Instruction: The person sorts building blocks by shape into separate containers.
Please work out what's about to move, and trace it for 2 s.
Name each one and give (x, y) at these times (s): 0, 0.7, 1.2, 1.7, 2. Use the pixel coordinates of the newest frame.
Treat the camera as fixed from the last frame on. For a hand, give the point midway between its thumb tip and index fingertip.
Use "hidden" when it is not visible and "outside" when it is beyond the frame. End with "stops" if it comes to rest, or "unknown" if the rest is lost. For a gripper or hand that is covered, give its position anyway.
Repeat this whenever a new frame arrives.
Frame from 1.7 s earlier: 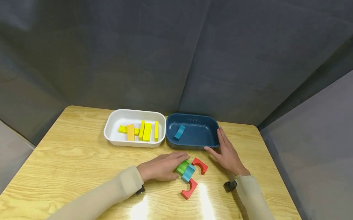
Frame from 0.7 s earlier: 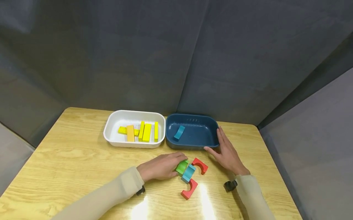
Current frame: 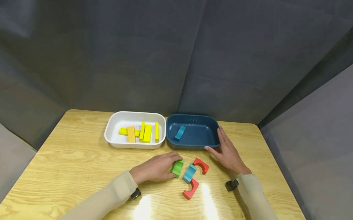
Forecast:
green arch block: (178, 168) (179, 155) (183, 135) (186, 132) (185, 131)
left hand: (184, 165) (185, 154) (189, 135) (192, 132) (190, 130)

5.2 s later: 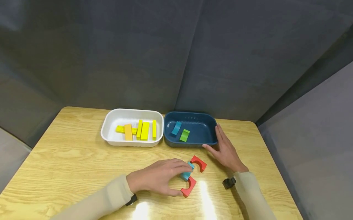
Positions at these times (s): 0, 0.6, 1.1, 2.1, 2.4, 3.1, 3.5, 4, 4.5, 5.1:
red arch block: (190, 188) (190, 188) (189, 189) (191, 192) (192, 188) (190, 177) (188, 167) (187, 153) (187, 143) (186, 132)
left hand: (193, 178) (195, 186) (194, 184) (195, 187) (195, 183) (193, 174) (191, 164) (190, 152) (191, 142) (190, 131)

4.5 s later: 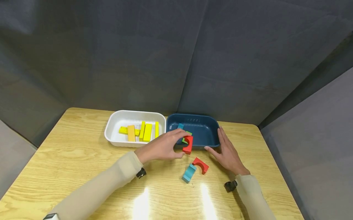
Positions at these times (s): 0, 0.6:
red arch block: (189, 145) (188, 134)
left hand: (193, 144) (192, 133)

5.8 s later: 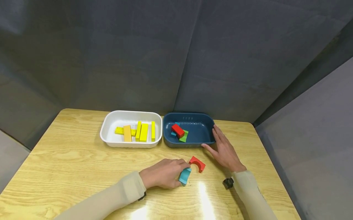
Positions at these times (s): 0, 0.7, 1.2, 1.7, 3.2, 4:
light blue arch block: (185, 176) (186, 173) (187, 163) (190, 145) (194, 128) (190, 130)
left hand: (191, 173) (191, 170) (192, 161) (196, 145) (200, 127) (201, 130)

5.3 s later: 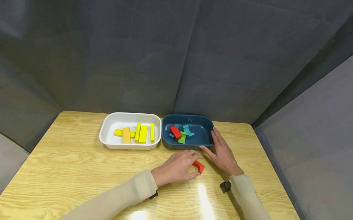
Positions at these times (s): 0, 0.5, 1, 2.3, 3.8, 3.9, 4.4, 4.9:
red arch block: (199, 165) (199, 165) (200, 166) (198, 169) (192, 135) (192, 135) (192, 133) (189, 139)
left hand: (205, 163) (204, 165) (205, 167) (202, 169) (197, 136) stops

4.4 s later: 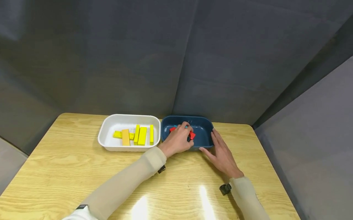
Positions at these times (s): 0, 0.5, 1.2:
left hand: (197, 135) (199, 135) (193, 144)

